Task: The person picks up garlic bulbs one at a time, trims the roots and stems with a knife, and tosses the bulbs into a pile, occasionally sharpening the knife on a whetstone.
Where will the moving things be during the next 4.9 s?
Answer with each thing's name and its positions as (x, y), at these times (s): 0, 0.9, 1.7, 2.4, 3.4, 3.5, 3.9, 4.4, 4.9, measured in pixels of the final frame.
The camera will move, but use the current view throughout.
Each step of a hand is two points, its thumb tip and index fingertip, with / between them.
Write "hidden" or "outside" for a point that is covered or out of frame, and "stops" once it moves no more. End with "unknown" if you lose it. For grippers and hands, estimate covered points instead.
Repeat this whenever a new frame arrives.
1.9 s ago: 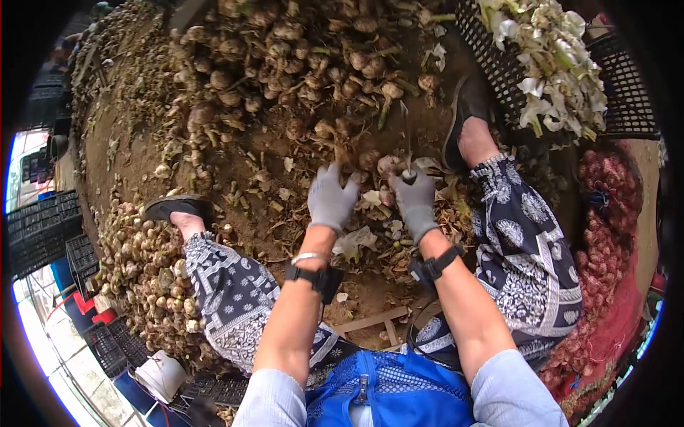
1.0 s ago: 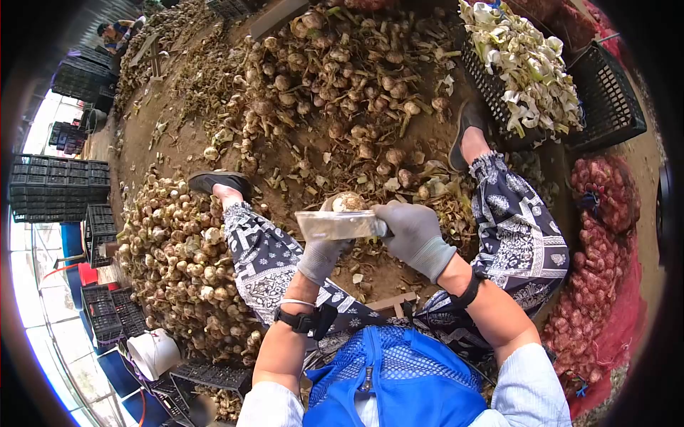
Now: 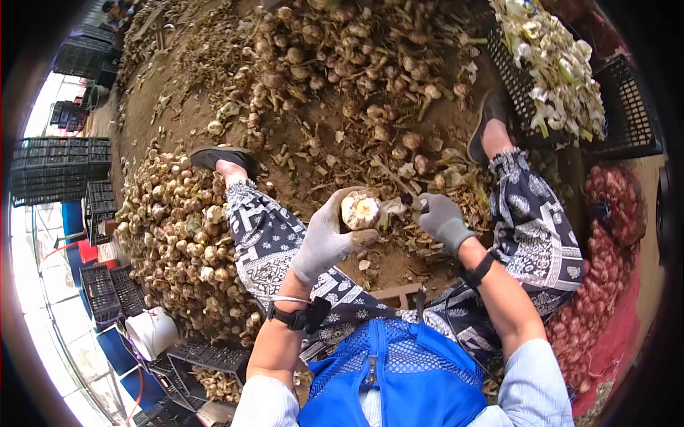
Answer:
broad steel knife with wooden handle: (400, 187) (420, 209) (460, 157) (387, 205) (373, 213) (380, 205) (368, 203) (432, 157) (448, 156)
garlic bulb: (360, 210) (272, 231) hidden hidden hidden hidden hidden hidden hidden
garlic bulb: (382, 133) (382, 133) (395, 146) (388, 188) (369, 197) (365, 205) (353, 215) hidden hidden
garlic bulb: (374, 111) (374, 111) (374, 111) (374, 111) (374, 111) (374, 111) (374, 111) (374, 111) (374, 131)
left hand: (378, 231)/(365, 193) (293, 238)/(299, 230) (400, 156)/(385, 141) (396, 215)/(389, 182) (379, 220)/(373, 197) (380, 222)/(370, 198) (364, 239)/(374, 231) (319, 136)/(301, 123) (378, 138)/(369, 120)
right hand: (418, 215)/(417, 207) (428, 235)/(433, 230) (437, 174)/(436, 173) (418, 217)/(414, 202) (410, 224)/(400, 209) (419, 220)/(413, 207) (397, 225)/(390, 217) (421, 190)/(423, 185) (429, 180)/(428, 177)

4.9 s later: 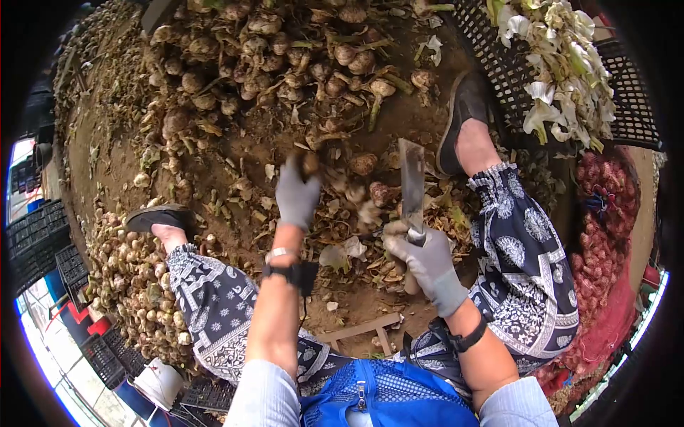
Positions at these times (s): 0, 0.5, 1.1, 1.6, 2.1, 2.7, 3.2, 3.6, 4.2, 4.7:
broad steel knife with wooden handle: (413, 201) (420, 247) (326, 316) (315, 337) (335, 266) (411, 198) (450, 183) (354, 258) (329, 300) (326, 291)
garlic bulb: (309, 163) (339, 291) (326, 305) (309, 317) (308, 321) hidden hidden hidden hidden hidden
garlic bulb: (363, 163) (363, 163) (363, 163) (363, 163) (363, 163) (363, 163) (381, 191) (339, 284) (324, 290) (298, 322)
left hand: (315, 173)/(300, 149) (358, 320)/(341, 267) (336, 336)/(322, 288) (324, 338)/(303, 299) (321, 335)/(323, 312) (248, 281)/(230, 263) (383, 208)/(368, 168) (355, 312)/(344, 267) (334, 328)/(324, 287) (312, 339)/(325, 328)
right hand: (388, 243)/(387, 233) (370, 300)/(360, 276) (374, 308)/(364, 297) (361, 331)/(352, 325) (366, 296)/(360, 282) (391, 245)/(394, 234) (414, 214)/(413, 207) (365, 297)/(360, 276) (375, 292)/(367, 283) (374, 312)/(358, 297)

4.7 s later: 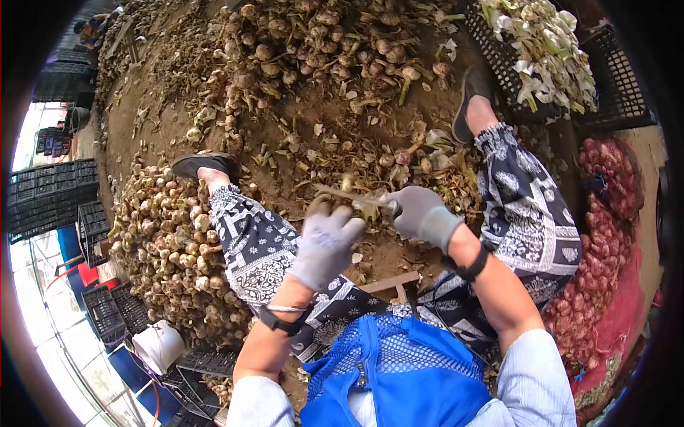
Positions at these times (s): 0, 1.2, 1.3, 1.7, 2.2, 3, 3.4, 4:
broad steel knife with wooden handle: (361, 199) (432, 131) (421, 134) (376, 198) (407, 166) (358, 198) (477, 122) (463, 121)
pinkish garlic bulb: (402, 157) (395, 166) (387, 171) (377, 181) (371, 197) (344, 206) hidden hidden
small garlic bulb: (387, 160) (387, 160) (387, 160) (387, 160) (387, 160) (387, 160) (387, 160) (385, 140)
left hand: (346, 236)/(360, 219) (413, 180)/(393, 147) (406, 184)/(387, 152) (386, 211)/(372, 168) (384, 215)/(370, 179) (354, 230)/(367, 217) (275, 204)/(268, 185) (387, 155)/(382, 135)
right hand: (401, 218)/(387, 210) (409, 156)/(405, 152) (403, 168)/(401, 164) (412, 211)/(404, 199) (426, 192)/(423, 186) (396, 212)/(388, 203) (455, 153)/(457, 147) (442, 144)/(443, 141)

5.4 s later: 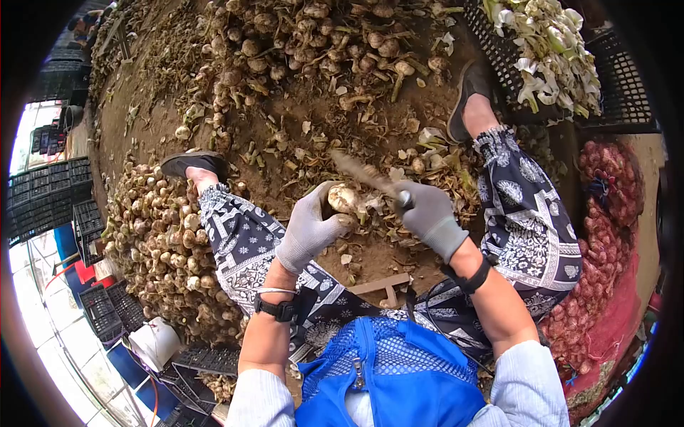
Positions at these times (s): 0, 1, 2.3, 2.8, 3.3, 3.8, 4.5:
broad steel knife with wooden handle: (372, 178) (397, 201) (472, 119) (470, 116) (442, 135) (430, 158) (416, 138)
small garlic bulb: (342, 197) (199, 237) hidden hidden hidden hidden hidden
handful of small garlic pieces: (418, 165) (418, 165) (428, 160) (387, 161) (213, 268) (196, 389) hidden
left hand: (350, 220)/(348, 190) (234, 239)/(235, 230) (423, 179)/(426, 166) (391, 165)/(375, 153) (210, 274)/(212, 259) (185, 395)/(188, 389) (249, 176)/(236, 179)
right hand: (405, 207)/(398, 190) (407, 220)/(409, 219) (439, 140)/(439, 139) (440, 140)/(437, 140) (418, 170)/(423, 171) (398, 170)/(401, 177) (396, 171)/(394, 173)

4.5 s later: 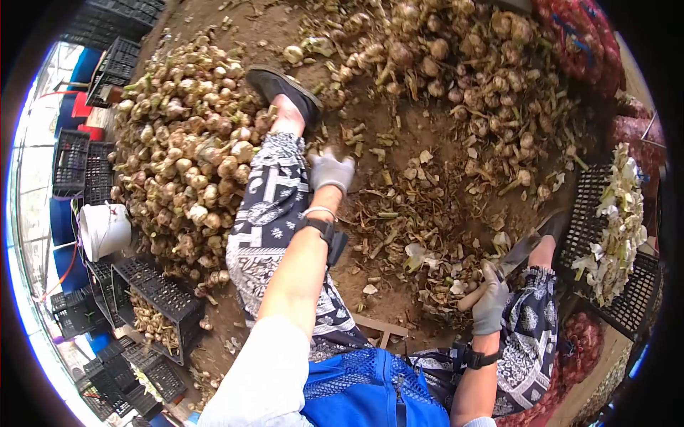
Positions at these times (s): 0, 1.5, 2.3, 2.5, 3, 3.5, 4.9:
broad steel knife with wooden handle: (517, 254) (551, 284) (536, 260) (532, 256) (568, 284) (540, 276) (438, 284)
garlic bulb: (472, 168) (472, 168) (472, 168) (472, 168) (472, 168) (460, 182) (439, 265)
dry garlic stem and skin scraps: (417, 224) (417, 224) (417, 224) (449, 237) (480, 282) (505, 323) (505, 323)
left hand: (347, 158)/(327, 148) (410, 215)/(395, 186) (357, 127)/(335, 116) (433, 166)/(430, 145) (512, 252)/(521, 234) (443, 189)/(440, 167) (428, 297)/(437, 262)
right hand: (487, 265)/(481, 263) (523, 288)/(513, 281) (518, 264)/(510, 262) (513, 260)/(506, 259) (545, 284)/(537, 278) (516, 278)/(511, 272) (457, 307)/(461, 298)

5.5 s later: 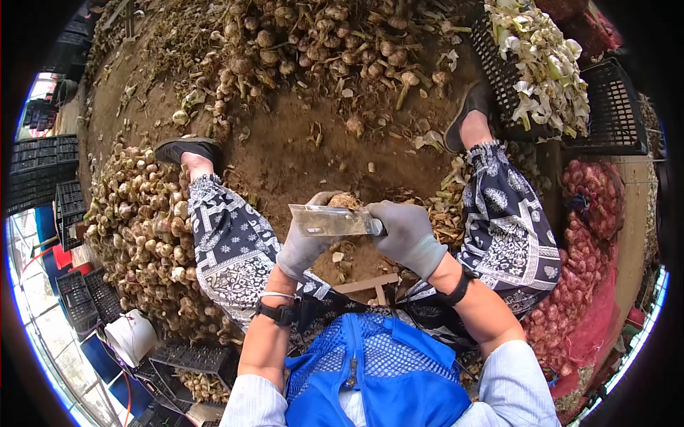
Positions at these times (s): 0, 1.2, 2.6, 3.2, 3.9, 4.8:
broad steel knife with wooden handle: (340, 222) (333, 231) (389, 208) hidden (586, 307) (601, 343)
left hand: (347, 230)/(337, 194) (338, 234)/(332, 201) (117, 304)/(96, 307) (250, 321)/(245, 313) (272, 306)/(268, 296) (291, 263)/(291, 260)
right hand: (376, 226)/(370, 217) (375, 230)/(365, 217) (372, 263)/(368, 252) (582, 380)/(582, 358) (559, 312)/(557, 305) (584, 346)/(599, 332)

